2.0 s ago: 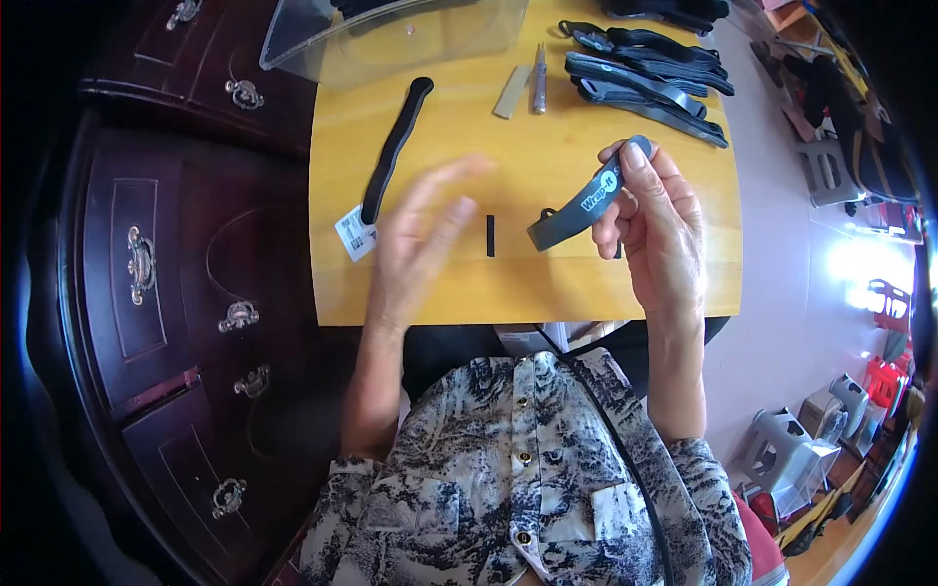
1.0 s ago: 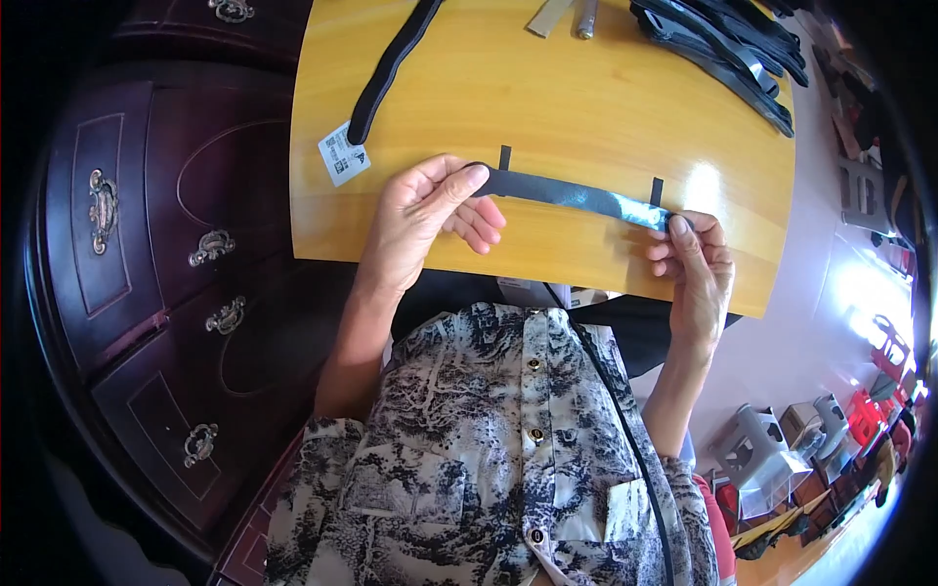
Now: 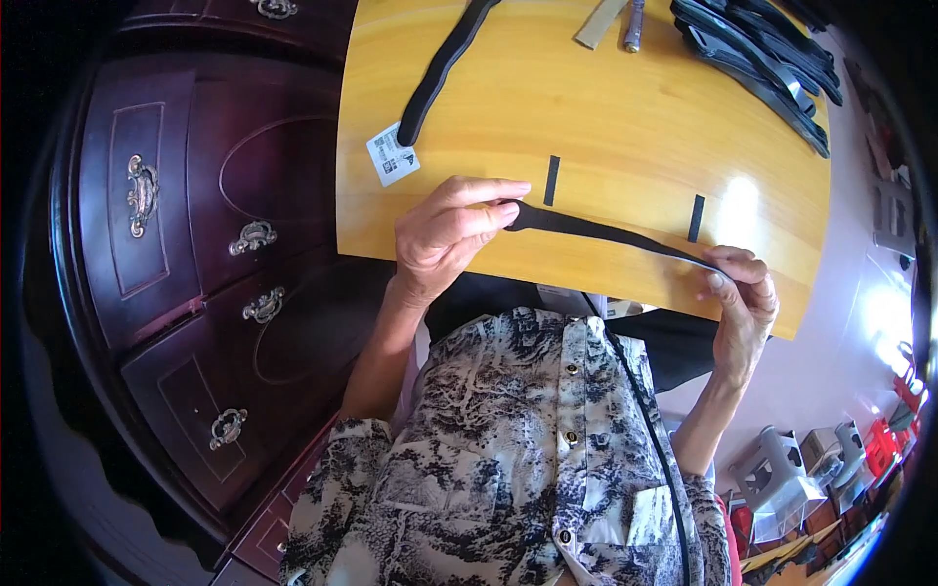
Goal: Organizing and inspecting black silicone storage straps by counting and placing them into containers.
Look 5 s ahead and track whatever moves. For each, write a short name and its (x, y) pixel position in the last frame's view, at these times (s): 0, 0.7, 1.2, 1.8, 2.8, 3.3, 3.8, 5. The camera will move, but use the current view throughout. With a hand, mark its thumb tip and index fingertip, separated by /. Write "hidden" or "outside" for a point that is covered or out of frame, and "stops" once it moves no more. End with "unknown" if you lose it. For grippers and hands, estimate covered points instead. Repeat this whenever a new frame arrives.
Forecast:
black storage strap with logo: (616, 234) (631, 177) (629, 176) (639, 180) (634, 179) (632, 180) (637, 175) (643, 176)
left hand: (509, 217)/(512, 212) (546, 159)/(540, 155) (544, 158)/(534, 151) (538, 158)/(530, 145) (542, 161)/(532, 152) (533, 165)/(530, 160) (537, 159)/(536, 155) (592, 231)/(601, 154)
right hand: (715, 266)/(719, 264) (730, 211)/(726, 213) (725, 207)/(724, 212) (724, 210)/(725, 217) (723, 204)/(725, 211) (723, 199)/(732, 206) (726, 197)/(729, 196) (641, 224)/(669, 157)

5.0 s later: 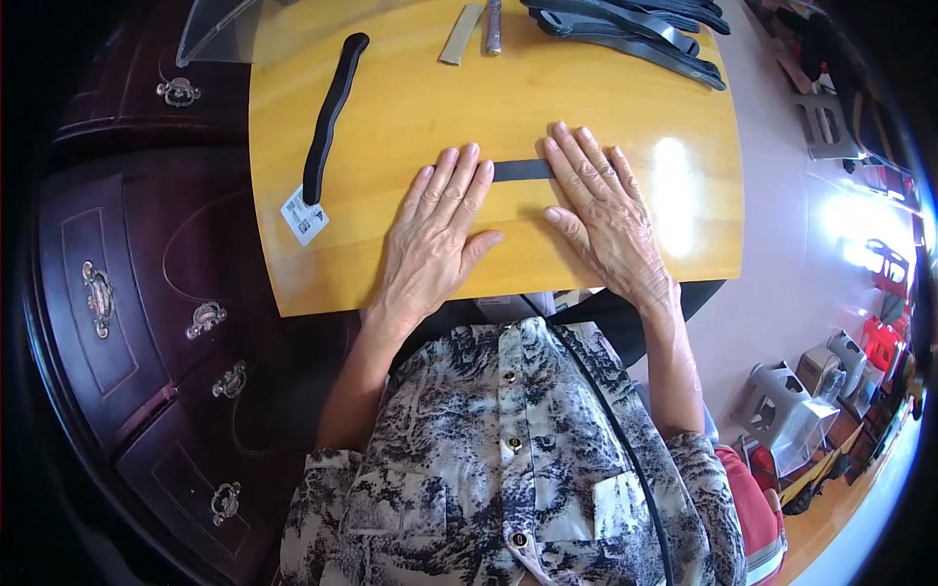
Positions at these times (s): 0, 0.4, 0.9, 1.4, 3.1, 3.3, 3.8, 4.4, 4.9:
stack of black storage straps: (328, 114) (328, 114) (328, 114) (335, 121) (355, 169) (353, 171) (384, 163) (420, 172) (386, 161)
right hand: (542, 214)/(553, 143) (569, 211)/(587, 141) (597, 201)/(615, 137) (553, 211)/(541, 159) (437, 239)/(433, 223) (438, 237)/(432, 225) (417, 240)/(423, 220) (399, 252)/(409, 231) (386, 259)/(396, 220)

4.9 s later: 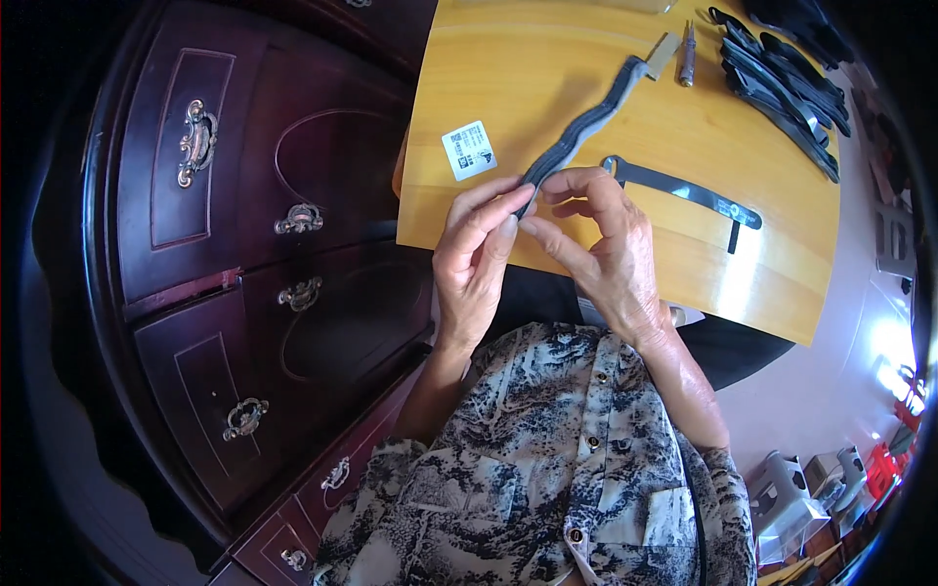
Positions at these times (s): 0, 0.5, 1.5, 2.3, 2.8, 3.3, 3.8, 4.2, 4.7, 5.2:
black storage strap with logo: hidden hidden hidden hidden hidden hidden hidden hidden (514, 179) (572, 165)
stack of black storage straps: (577, 132) (544, 140) (525, 139) (535, 136) (562, 144) (546, 141) (537, 137) (526, 131) (529, 130) (540, 156)
left hand: (515, 218)/(520, 186) (527, 230)/(523, 191) (531, 229)/(528, 196) (535, 232)/(522, 198) (521, 225)/(514, 194) (511, 224)/(494, 193) (505, 214)/(505, 193) (494, 207)/(492, 191) (483, 202)/(485, 185) (514, 206)/(540, 168)
right hand: (534, 224)/(555, 191) (545, 233)/(551, 206) (552, 228)/(553, 215) (541, 225)/(549, 223) (525, 222)/(532, 223) (518, 224)/(533, 223) (520, 219)/(538, 216) (507, 220)/(539, 199) (537, 168)/(525, 166) (586, 146)/(594, 168)

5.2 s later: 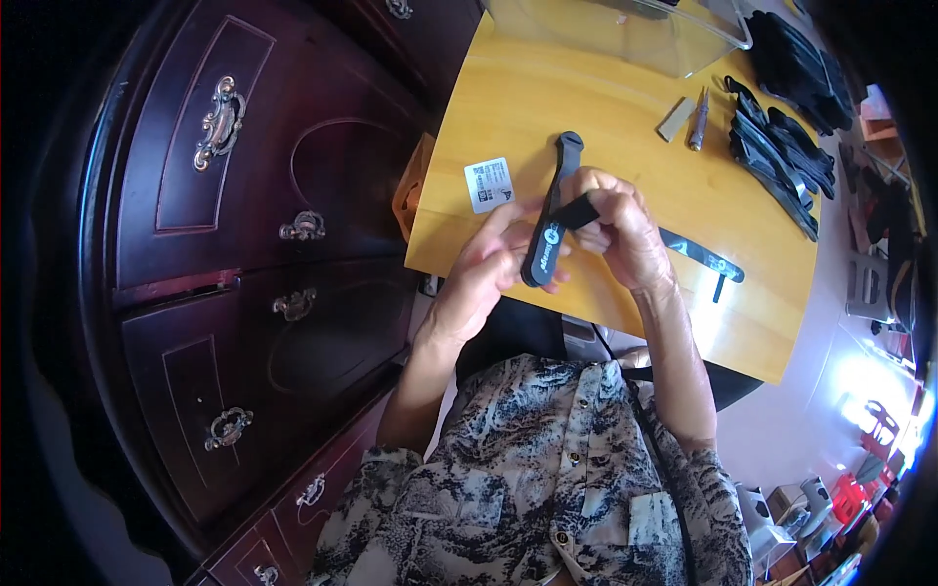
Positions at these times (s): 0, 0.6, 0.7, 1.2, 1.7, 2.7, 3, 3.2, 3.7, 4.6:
black storage strap with logo: (577, 214) (560, 201) (550, 213) (600, 177) (694, 107) (723, 296) (712, 301) (695, 307) (638, 284) (641, 280)
stack of black storage straps: (555, 205) (540, 165) (532, 162) (580, 148) (627, 213) (542, 114) (519, 134) stops
left hand: (523, 246)/(546, 211) (529, 182)/(562, 180) (517, 175)/(552, 161) (564, 188)/(596, 194) (594, 263)/(610, 268) (528, 124)/(518, 119) (616, 210)/(612, 199) (630, 299)/(634, 316) (577, 264)/(578, 262) (567, 255)/(564, 252)
right hand: (593, 198)/(597, 219) (575, 194)/(565, 195) (558, 222)/(544, 195) (620, 148)/(596, 159) (741, 39)/(712, 40) (790, 224)/(762, 229) (783, 233)/(757, 248) (776, 245)/(750, 260) (709, 303)/(708, 292) (714, 321)/(707, 313)

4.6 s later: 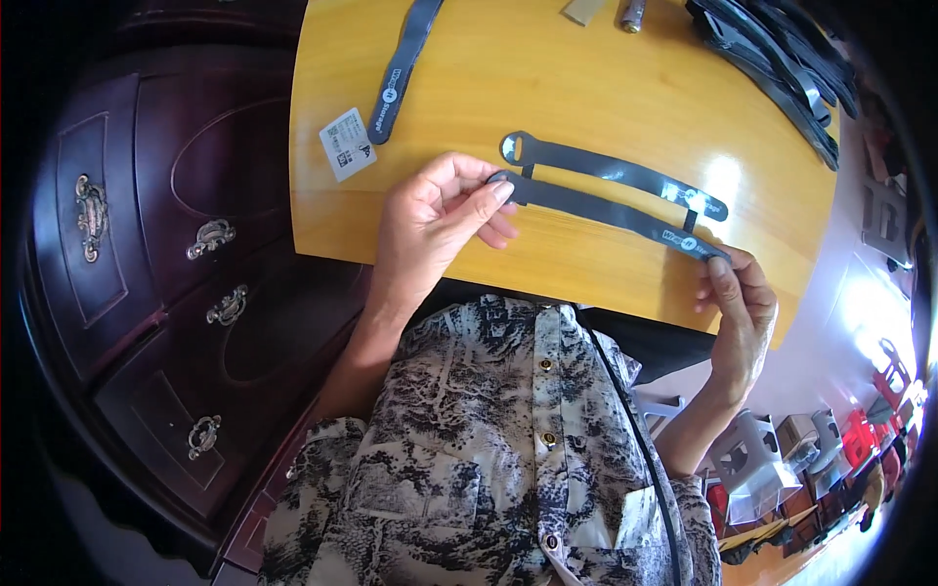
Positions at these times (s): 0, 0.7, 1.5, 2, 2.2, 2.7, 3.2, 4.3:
left hand: (508, 191)/(506, 187) (497, 174)/(496, 168) (492, 175)/(485, 171) (498, 181)/(492, 184) (497, 182)/(492, 184) (497, 183)/(490, 188) stops
right hand: (713, 261)/(704, 249) (732, 257)/(731, 260) (742, 252)/(738, 259) (746, 257)/(743, 265) stops

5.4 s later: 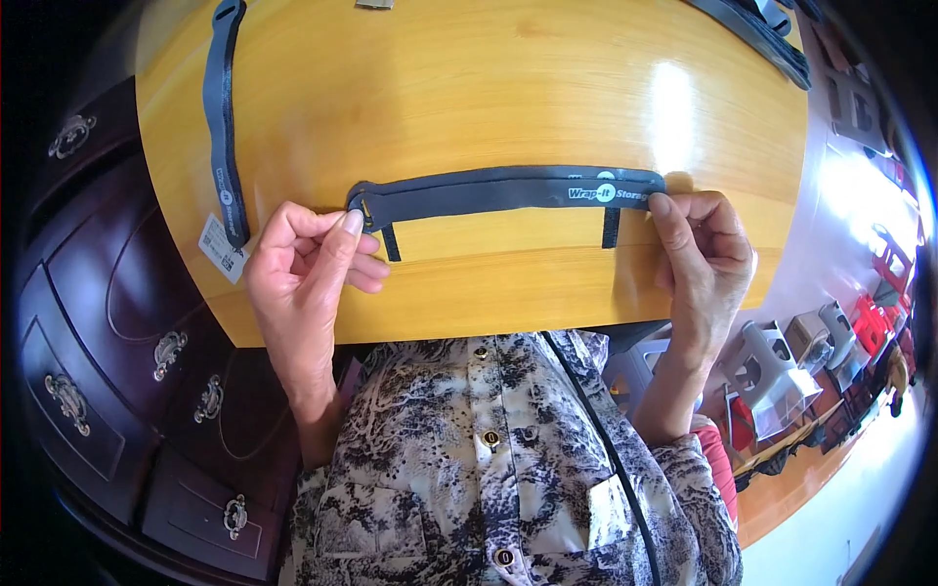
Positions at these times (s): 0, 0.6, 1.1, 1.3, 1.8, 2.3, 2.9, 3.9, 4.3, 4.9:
black storage strap with logo: (501, 193) (505, 197) (506, 199) (508, 197) (506, 183) (504, 141) (504, 135) (513, 136) (505, 146) (505, 146)
left hand: (352, 214)/(342, 230) (355, 216)/(343, 234) (354, 216)/(343, 233) (358, 217)/(346, 231) (367, 207)/(354, 203) (369, 165)/(366, 151) (529, 211)/(550, 139) (441, 202)/(420, 124) (357, 198)/(344, 158) (461, 215)/(437, 134)
right hand: (659, 200)/(664, 210) (651, 201)/(658, 217) (649, 201)/(658, 217) (648, 201)/(658, 216) (648, 184)/(657, 182) (633, 139)/(638, 146) (630, 139)/(632, 146) (635, 142)/(636, 147) (609, 192)/(610, 165) (527, 211)/(539, 121)

